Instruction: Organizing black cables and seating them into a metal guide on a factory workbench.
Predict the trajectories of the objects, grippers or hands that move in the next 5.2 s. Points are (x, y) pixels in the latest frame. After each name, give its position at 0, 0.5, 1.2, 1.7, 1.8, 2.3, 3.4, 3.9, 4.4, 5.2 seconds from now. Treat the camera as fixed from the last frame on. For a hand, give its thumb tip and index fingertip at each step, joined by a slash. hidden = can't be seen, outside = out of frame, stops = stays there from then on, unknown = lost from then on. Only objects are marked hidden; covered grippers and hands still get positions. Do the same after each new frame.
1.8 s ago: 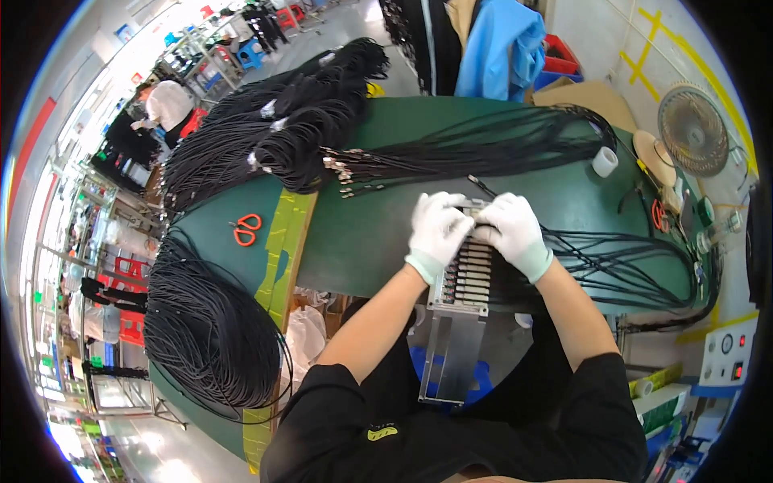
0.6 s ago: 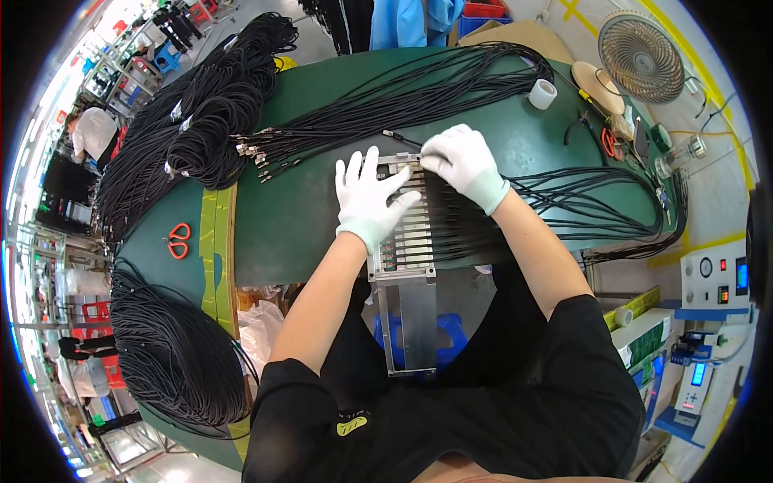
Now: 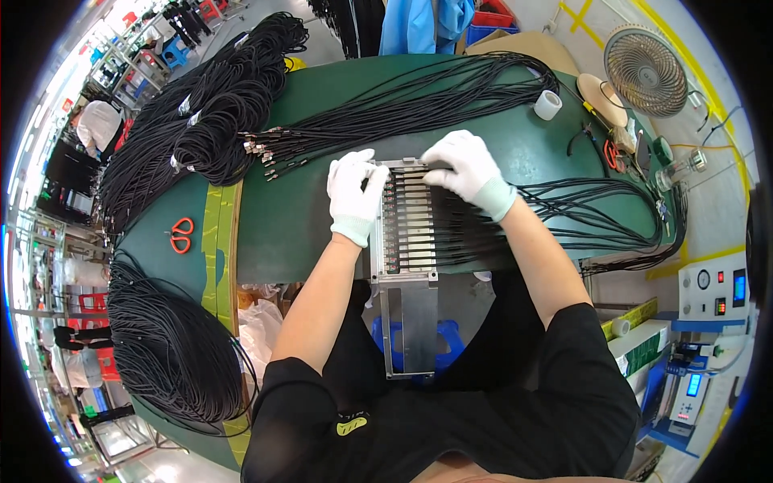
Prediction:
metal cable guide jig with hinged lid: (407, 223) (407, 229) (404, 222) (403, 224) (405, 223) (409, 226) (404, 213) (420, 239) stops
bundle of black cables: hidden hidden hidden hidden hidden hidden hidden (603, 430) (606, 423) (621, 432)
left hand: (385, 173)/(376, 178) (404, 188)/(398, 195) (369, 171)/(366, 169) (371, 173)/(372, 169) (387, 177)/(387, 165) (415, 189)/(414, 170) (351, 157)/(361, 141) (447, 211)/(470, 188) (493, 360)/(504, 345) (480, 355)/(494, 348)
right hand: (425, 177)/(430, 165) (412, 191)/(419, 182) (435, 173)/(437, 171) (438, 169)/(442, 167) (435, 170)/(439, 167) (446, 270)/(422, 253) (516, 260)/(513, 239) (547, 456)/(540, 458) (618, 413)/(627, 421) (679, 414)/(678, 413)

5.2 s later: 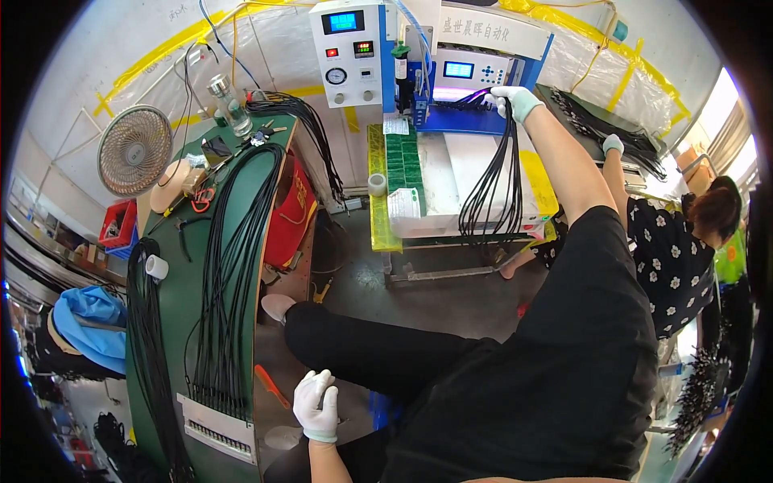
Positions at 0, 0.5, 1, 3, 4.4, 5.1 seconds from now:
metal cable guide jig with hinged lid: (217, 427) (217, 427) (217, 427) (217, 427) (217, 427) (235, 405)
metal cable guide jig with hinged lid: (461, 98) (461, 98) (461, 98) (190, 433) outside outside
bundle of black cables: (230, 278) (230, 278) (230, 278) (230, 278) (173, 337) (233, 357)
bundle of black cables: (501, 169) (503, 186) (500, 208) outside outside outside
left hand: (335, 388)/(329, 376) (333, 387)/(327, 375) (363, 322)/(364, 299) outside/(298, 465) (201, 367)/(205, 317) (244, 340)/(253, 335)
right hand: (490, 88)/(489, 90) (488, 121)/(486, 126) (491, 216)/(492, 218) (170, 388)/(176, 378) (180, 337)/(172, 340) (201, 408)/(189, 389)

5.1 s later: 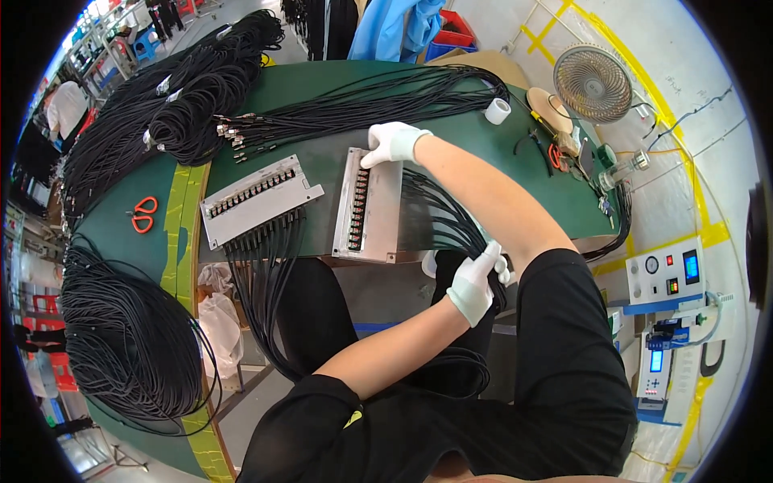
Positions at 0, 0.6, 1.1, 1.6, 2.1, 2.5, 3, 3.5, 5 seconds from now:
metal cable guide jig with hinged lid: (368, 205) (549, 262) (590, 409) (581, 395) (581, 399) (582, 391) (582, 391) hidden hidden
metal cable guide jig with hinged lid: (257, 200) (257, 200) (257, 200) (257, 200) (257, 200) (257, 200) (257, 200) (257, 200) (371, 204)
bundle of black cables: (465, 227) (546, 355) (562, 425) (556, 421) (548, 418) (550, 412) (556, 395) hidden hidden
bundle of black cables: (266, 302) (266, 302) (266, 302) (266, 302) (266, 302) (266, 302) (266, 302) (266, 302) (408, 274)
left hand: (494, 245)/(501, 255) (529, 385)/(522, 391) (522, 423)/(525, 418) (517, 428)/(519, 425) (509, 419)/(511, 417) (514, 414)/(516, 413) (530, 385)/(540, 365) (222, 299)/(226, 289) (425, 274)/(430, 277)
right hand: (365, 167)/(377, 149) (590, 279)/(588, 269) (600, 430)/(589, 430) (597, 417)/(585, 420) (584, 434)/(587, 435) (539, 459)/(563, 448) (598, 388)/(599, 380) (437, 223)/(427, 219) (407, 147)/(408, 140)

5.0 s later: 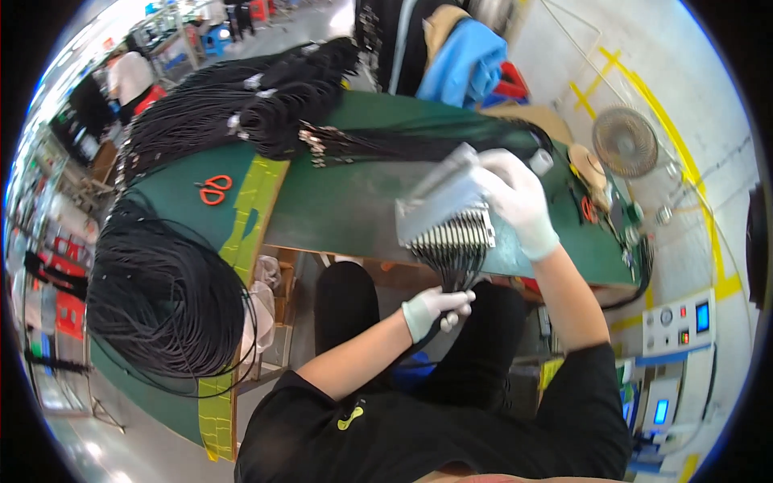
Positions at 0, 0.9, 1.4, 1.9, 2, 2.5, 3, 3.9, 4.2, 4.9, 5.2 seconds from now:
metal cable guide jig with hinged lid: (444, 215) (440, 230) (439, 229) (439, 229) (443, 230) (440, 233) (475, 229) (429, 246) (432, 231) (404, 215) (403, 214)
bundle of black cables: (457, 284) (455, 285) (448, 279) (452, 276) (457, 276) (492, 327) (371, 264) hidden hidden hidden hidden
left hand: (465, 294)/(469, 298) (464, 265)/(482, 278) (455, 285)/(471, 293) (463, 290)/(474, 299) (465, 292)/(476, 301) (488, 349)/(497, 360) (306, 160)/(341, 160) (349, 230)/(346, 216) (351, 250)/(343, 244) (179, 291)/(174, 318) (186, 286)/(175, 312)
right hand: (471, 180)/(471, 175) (469, 208)/(468, 203) (470, 208)/(468, 203) (468, 209)/(467, 205) (470, 210)/(469, 205) (469, 210)/(468, 206) (405, 358)/(390, 335) (440, 220)/(442, 185) (436, 249)/(431, 215) (424, 224)/(418, 200) (423, 223)/(418, 202)

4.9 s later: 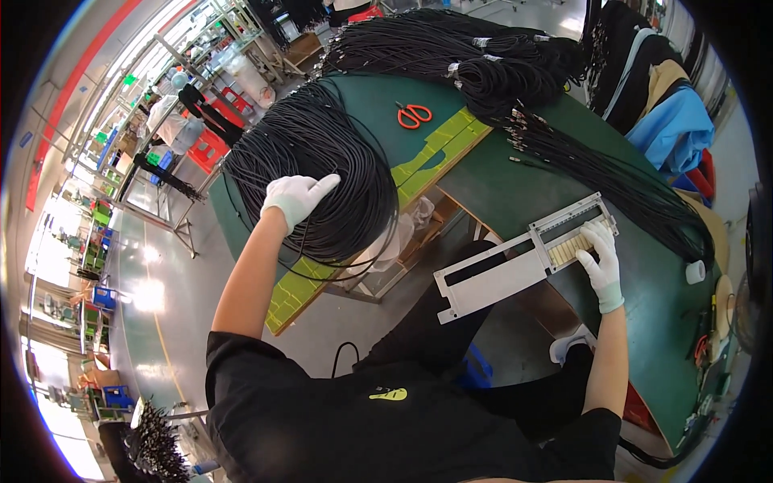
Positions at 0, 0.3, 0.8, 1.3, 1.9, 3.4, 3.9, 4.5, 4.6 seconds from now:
bundle of black cables: hidden hidden hidden hidden hidden (297, 182) (311, 205) (369, 311) (394, 242)
left hand: (335, 177)/(313, 196) (343, 177)/(317, 193) (317, 170)/(323, 177) (304, 165)/(314, 172) (311, 167)/(315, 176) (301, 158)/(300, 171) (359, 222)/(347, 210) (412, 289)/(408, 270) (420, 288)/(428, 258)
right hand: (577, 255)/(585, 231) (577, 254)/(583, 232) (579, 254)/(583, 233) (582, 255)/(585, 234) (581, 255)/(584, 234) (582, 254)/(584, 234) (519, 243)/(497, 237) (487, 225)/(461, 221) (474, 277)/(442, 267)

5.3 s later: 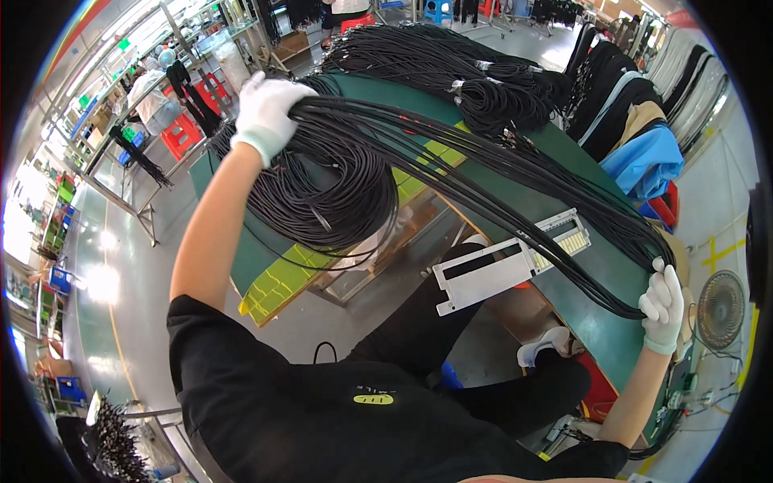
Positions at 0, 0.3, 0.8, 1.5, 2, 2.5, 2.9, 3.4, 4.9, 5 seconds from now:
metal cable guide jig with hinged lid: (551, 242) (551, 242) (551, 242) (548, 249) (547, 252) (561, 255) stops
bundle of black cables: (483, 187) (512, 211) (603, 321) (623, 328) (624, 321) stops
left hand: (297, 115)/(313, 96) (335, 120)/(358, 105) (558, 269)/(580, 255) (499, 280)/(499, 244) (527, 245)/(536, 227) (545, 275)/(543, 267) (536, 255)/(531, 252) (528, 250)/(530, 246) stops
right hand: (672, 269)/(660, 267) (663, 300)/(655, 288) (686, 375)/(696, 372) (575, 272)/(578, 267) (564, 289)/(571, 283) (554, 283)/(559, 275) (569, 293)/(570, 290) (563, 298)/(568, 299) (561, 292)/(564, 290) (563, 294)/(565, 293)

